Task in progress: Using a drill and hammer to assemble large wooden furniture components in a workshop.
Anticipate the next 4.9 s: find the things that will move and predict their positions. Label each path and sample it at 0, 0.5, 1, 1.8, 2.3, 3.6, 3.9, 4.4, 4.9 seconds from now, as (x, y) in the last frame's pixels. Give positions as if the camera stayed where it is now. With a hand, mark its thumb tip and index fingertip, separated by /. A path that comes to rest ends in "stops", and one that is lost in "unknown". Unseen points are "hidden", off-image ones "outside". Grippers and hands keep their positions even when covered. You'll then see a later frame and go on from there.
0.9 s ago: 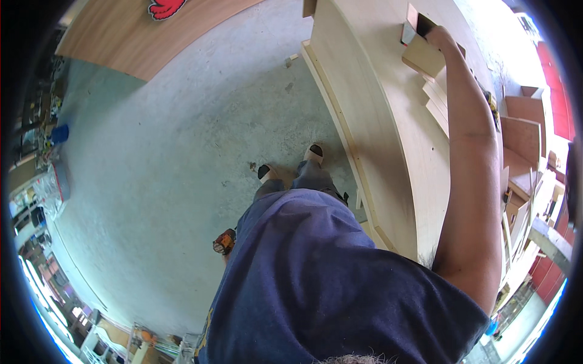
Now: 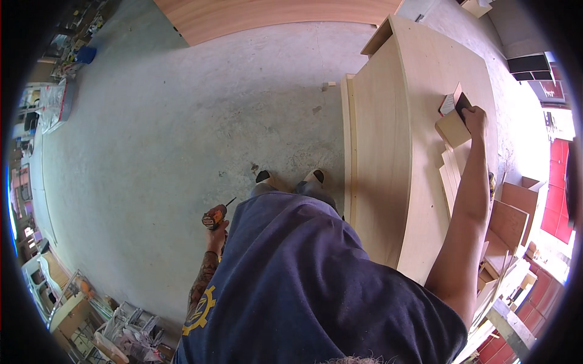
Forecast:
yellow and black cordless impact driver: (215, 217) (216, 209) (226, 152) (254, 94) (292, 107) (310, 96) (310, 96) (311, 97) (290, 111)
small black screw: hidden hidden hidden (316, 92) (331, 95) (340, 86) (339, 85) hidden hidden
handful of black screws: hidden (500, 128) (390, 114) hidden hidden (322, 109) (325, 108) (327, 107) (329, 113)
left hand: (227, 221)/(225, 221) (229, 215)/(227, 218) (237, 155)/(236, 150) (261, 97)/(266, 95) (297, 104)/(299, 110) (314, 91)/(315, 96) (315, 92)/(316, 96) (315, 91)/(319, 97) (295, 110)/(297, 116)
right hand: (462, 110)/(467, 110) (502, 136)/(504, 125) (392, 104)/(390, 101) (321, 92)/(318, 91) (334, 108)/(328, 110) (326, 109)/(323, 107) (329, 108)/(326, 107) (332, 106)/(331, 103) (333, 110)/(334, 109)

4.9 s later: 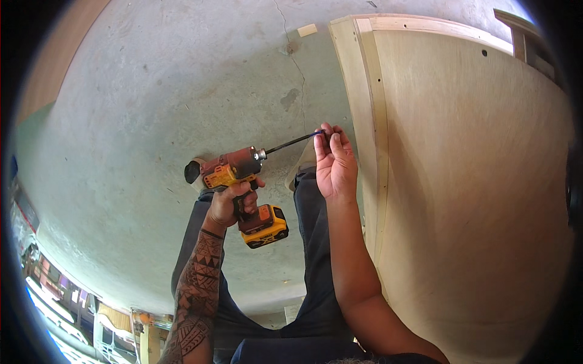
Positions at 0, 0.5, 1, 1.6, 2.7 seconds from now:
yellow and black cordless impact driver: (239, 185) (240, 194) (269, 181) (295, 166) (305, 152)
small black screw: (323, 132) (315, 143) (337, 136) (353, 130) (356, 130)
handful of black screws: (328, 144) hidden hidden (337, 165) (312, 158)
left hand: (247, 183)/(258, 183) (249, 192)/(258, 192) (273, 170)/(284, 177) (299, 153)/(307, 162) (310, 150)/(321, 157)
right hand: (338, 135)/(337, 128) (322, 139)/(323, 138) (339, 154)/(335, 153) (345, 158)/(344, 153) (319, 147)/(316, 144)

